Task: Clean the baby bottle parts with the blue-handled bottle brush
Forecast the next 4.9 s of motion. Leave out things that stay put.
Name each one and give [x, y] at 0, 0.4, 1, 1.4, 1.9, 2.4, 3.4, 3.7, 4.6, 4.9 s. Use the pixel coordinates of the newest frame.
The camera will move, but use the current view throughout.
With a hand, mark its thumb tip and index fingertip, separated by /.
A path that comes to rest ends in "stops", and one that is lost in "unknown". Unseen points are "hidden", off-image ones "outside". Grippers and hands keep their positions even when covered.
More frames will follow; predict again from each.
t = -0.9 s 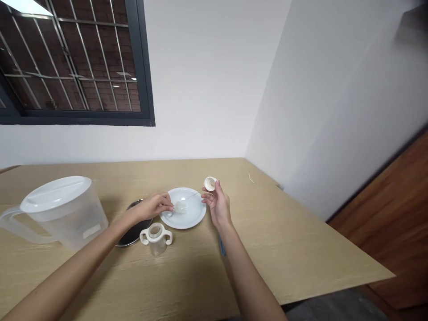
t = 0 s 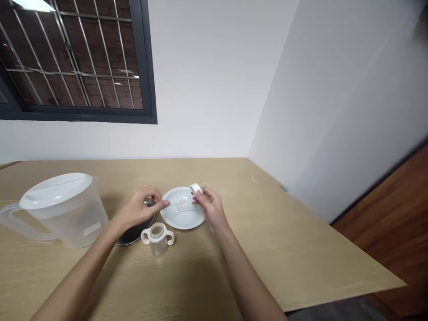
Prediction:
white bottle collar ring: [197, 189] [180, 202] [178, 203] [177, 205] [174, 205] [176, 202] [178, 201] [179, 202] [170, 194] [171, 195]
clear silicone bottle nipple: [198, 191] [182, 199] [183, 203] [182, 205] [180, 205] [181, 201] [182, 200] [182, 201] [195, 201] [191, 202]
left hand: [168, 201]/[162, 204] [179, 210]/[179, 196] [177, 207]/[180, 199] [174, 207]/[177, 202] [173, 209]/[175, 203] [174, 207]/[175, 200] [175, 208]/[174, 198] [176, 209]/[176, 200] [169, 202]/[170, 193] [168, 203]/[172, 193]
right hand: [197, 191]/[195, 191] [178, 209]/[183, 194] [183, 205]/[183, 201] [182, 205]/[180, 202] [180, 207]/[178, 201] [182, 206]/[183, 199] [186, 204]/[188, 194] [186, 205]/[187, 194] [197, 202]/[197, 201] [196, 198]/[196, 203]

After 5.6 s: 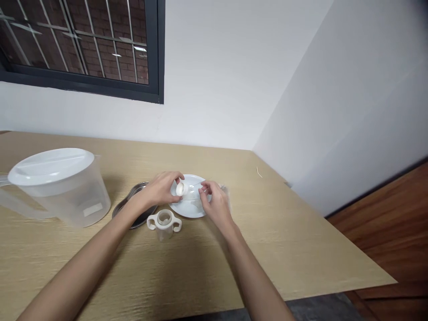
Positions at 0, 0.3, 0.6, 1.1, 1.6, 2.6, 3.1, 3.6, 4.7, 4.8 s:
clear plastic pitcher with white lid: [64, 187] [64, 187] [64, 187] [64, 187] [64, 187] [64, 187] [68, 194] [12, 214] [139, 208] [139, 207]
white bottle collar ring: [180, 188] [185, 191] [188, 192] [191, 193] [190, 197] [187, 203] stops
left hand: [180, 196]/[184, 183] [183, 198]/[187, 188] [185, 197]/[191, 182] [184, 191]/[188, 178] [170, 171]/[171, 175] unknown
right hand: [202, 189]/[201, 192] [197, 192]/[201, 196] [190, 198]/[194, 186] [191, 198]/[196, 190] [188, 208]/[193, 208] [253, 179]/[246, 191] [252, 184]/[247, 194] [253, 185]/[248, 194] [251, 183]/[244, 187] [251, 183]/[244, 186]

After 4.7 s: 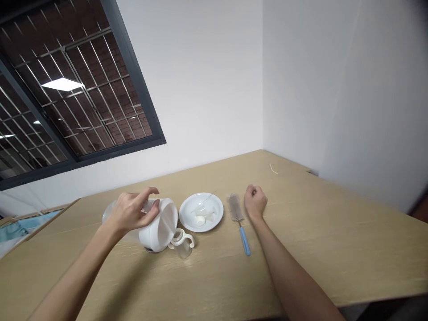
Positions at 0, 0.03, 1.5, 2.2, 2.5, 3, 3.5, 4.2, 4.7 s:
clear plastic pitcher with white lid: [145, 226] [146, 225] [149, 225] [150, 226] [151, 224] [151, 224] [150, 224] [145, 227] [123, 228]
left hand: [156, 203]/[156, 195] [156, 203]/[157, 195] [164, 202]/[165, 192] [166, 203]/[167, 193] [165, 201]/[166, 192] [165, 202]/[167, 192] [163, 201]/[164, 191] [138, 201]/[135, 195] [97, 205]/[94, 205]
right hand: [251, 186]/[248, 192] [251, 186]/[248, 191] [256, 188]/[257, 187] [254, 188]/[252, 194] stops

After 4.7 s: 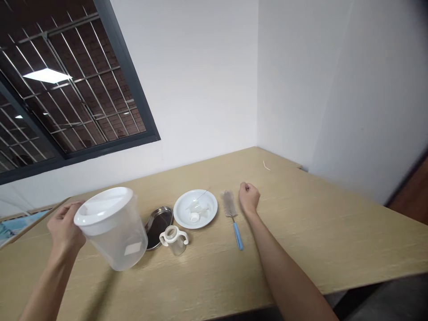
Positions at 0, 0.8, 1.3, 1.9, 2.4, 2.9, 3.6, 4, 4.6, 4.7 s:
clear plastic pitcher with white lid: [114, 227] [162, 202] [178, 190] [179, 196] [166, 192] [182, 193] [177, 195] [185, 188] stops
left hand: [86, 204]/[83, 204] [174, 181]/[168, 173] [194, 173]/[190, 165] [198, 178]/[193, 169] [185, 173]/[181, 166] [200, 176]/[196, 168] [196, 176]/[192, 168] [200, 172]/[196, 164] [206, 175]/[202, 166] [205, 172]/[201, 164]
right hand: [245, 184]/[244, 192] [243, 183]/[240, 190] [244, 183]/[243, 182] [250, 182]/[250, 181] [251, 183]/[251, 181] [252, 183]/[249, 183] [246, 182]/[245, 191] [247, 182]/[247, 190] [247, 184]/[247, 186] [246, 182]/[247, 184]

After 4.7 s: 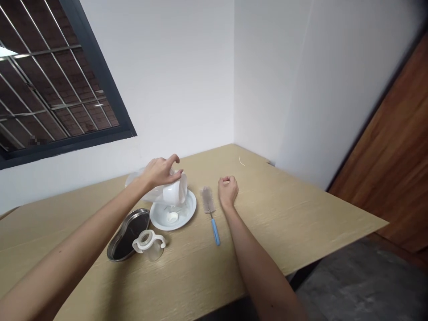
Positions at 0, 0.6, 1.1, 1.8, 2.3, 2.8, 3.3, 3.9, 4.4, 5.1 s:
clear plastic pitcher with white lid: [160, 191] [147, 201] [156, 190] [165, 193] [141, 193] [157, 193] [139, 195] [160, 191] [141, 199] [147, 192]
left hand: [181, 171]/[178, 162] [170, 177]/[167, 168] [175, 169]/[170, 161] [185, 171]/[181, 162] [165, 170]/[161, 162] [178, 171]/[174, 163] [163, 172]/[158, 163] [179, 170]/[175, 161] [163, 175]/[158, 165] [167, 171]/[162, 162]

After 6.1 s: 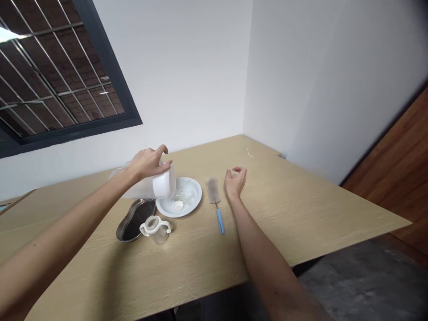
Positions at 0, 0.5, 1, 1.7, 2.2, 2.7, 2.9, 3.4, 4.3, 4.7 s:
clear plastic pitcher with white lid: [147, 185] [160, 184] [144, 183] [159, 177] [118, 197] [62, 223] [65, 224] [71, 223] stops
left hand: [171, 162]/[166, 153] [183, 161]/[178, 152] [161, 161]/[155, 152] [173, 155]/[167, 147] unknown
right hand: [231, 169]/[234, 168] [232, 169]/[228, 169] [230, 166]/[225, 178] [229, 173]/[228, 174] [234, 169]/[230, 176] stops

